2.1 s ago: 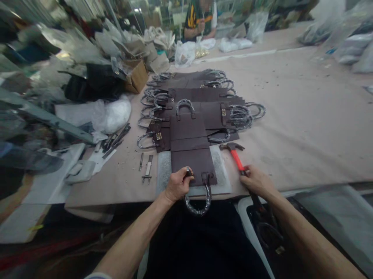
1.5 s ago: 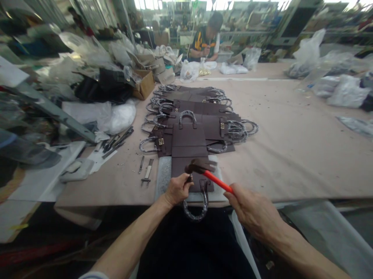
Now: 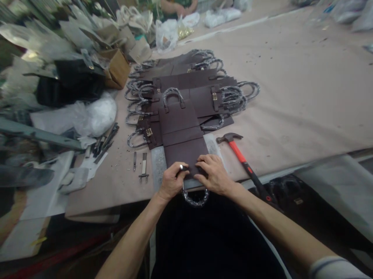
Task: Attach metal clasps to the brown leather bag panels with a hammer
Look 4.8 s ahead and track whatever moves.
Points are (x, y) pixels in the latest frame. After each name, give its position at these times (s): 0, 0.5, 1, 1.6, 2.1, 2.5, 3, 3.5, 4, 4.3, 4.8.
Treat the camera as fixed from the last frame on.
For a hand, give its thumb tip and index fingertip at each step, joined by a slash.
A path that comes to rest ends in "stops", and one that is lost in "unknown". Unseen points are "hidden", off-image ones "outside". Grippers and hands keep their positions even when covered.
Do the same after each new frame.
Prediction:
red-handled claw hammer: (242, 160) (242, 160) (242, 160) (242, 160) (242, 160) (242, 160) (239, 161) (216, 164) (214, 170) (234, 146) (242, 157)
right hand: (197, 174)/(197, 166) (196, 173)/(195, 170) (196, 174)/(195, 170) (197, 173)/(196, 170) (197, 174)/(196, 169) (214, 166)/(213, 162) (232, 165)/(235, 165) (222, 175)/(231, 181) (224, 177)/(234, 185) (237, 155)/(242, 166) (199, 169)/(197, 158)

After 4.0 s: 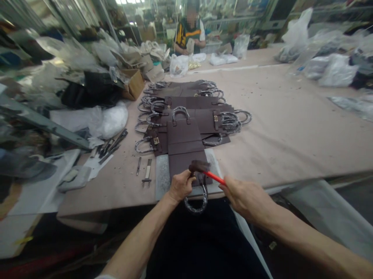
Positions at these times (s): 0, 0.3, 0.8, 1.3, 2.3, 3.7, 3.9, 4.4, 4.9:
red-handled claw hammer: (215, 177) (230, 161) (236, 172) stops
flat dark metal punch: (192, 174) (191, 174) (192, 172) (140, 156) hidden (127, 169) stops
thin round metal punch: (138, 166) (138, 166) (138, 166) (138, 164) (138, 162) (185, 171) (185, 171) (187, 173) (189, 174)
left hand: (192, 177)/(195, 174) (193, 177)/(194, 175) (193, 177)/(196, 174) (143, 160)/(143, 163) (141, 166)/(137, 168) (187, 173)/(189, 173) (187, 173)/(189, 174) (188, 174)/(191, 175) (191, 176)/(193, 177)
right hand: (224, 181)/(231, 190) (233, 168)/(237, 178) (199, 178)/(198, 168) (197, 179)/(195, 169) (196, 179)/(195, 169) (197, 181)/(195, 169) (197, 181)/(195, 169) (197, 181)/(195, 170) (238, 178)/(238, 178)

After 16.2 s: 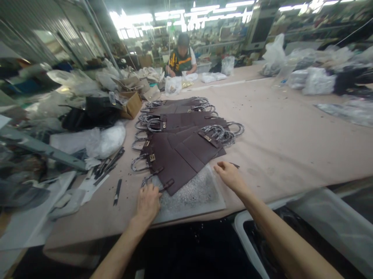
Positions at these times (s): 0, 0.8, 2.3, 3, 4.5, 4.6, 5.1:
brown leather bag panel: (185, 157) (182, 198) (183, 165) stops
left hand: (159, 193)/(158, 194) (134, 257)/(146, 254) (177, 178)/(167, 169) (172, 191)/(168, 181) (144, 191)/(142, 195) (147, 192)/(146, 194) (150, 196)/(148, 191)
right hand: (215, 167)/(214, 166) (215, 146)/(214, 143) (191, 232)/(190, 234) (190, 198)/(187, 192) (187, 199)/(183, 195) stops

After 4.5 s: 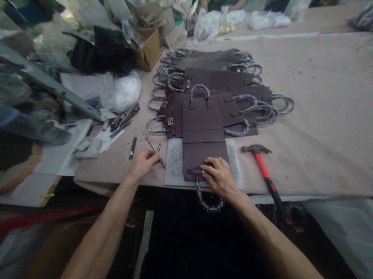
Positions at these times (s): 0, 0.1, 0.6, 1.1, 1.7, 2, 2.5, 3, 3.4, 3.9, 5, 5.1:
two-pronged metal punch: (154, 151) (156, 153) (160, 159) (161, 162) (164, 174) (160, 177) (171, 174) (172, 174) (174, 175) (175, 174) (171, 169) (171, 169)
left hand: (161, 155)/(158, 158) (165, 156)/(163, 158) (167, 161)/(165, 155) (168, 164)/(168, 161) (174, 170)/(173, 173) (169, 175)/(170, 170) (181, 173)/(183, 170) (183, 173)/(185, 170) (184, 174)/(186, 171) (186, 173)/(187, 171) (182, 171)/(183, 169) (182, 171)/(183, 169)
right hand: (205, 173)/(201, 168) (205, 172)/(200, 168) (205, 172)/(201, 166) (205, 172)/(201, 167) (204, 172)/(202, 167) (204, 172)/(202, 167) (204, 173)/(202, 167) (204, 172)/(201, 166) (204, 172)/(202, 166) (204, 172)/(202, 167) (200, 183)/(192, 177) (201, 183)/(191, 177)

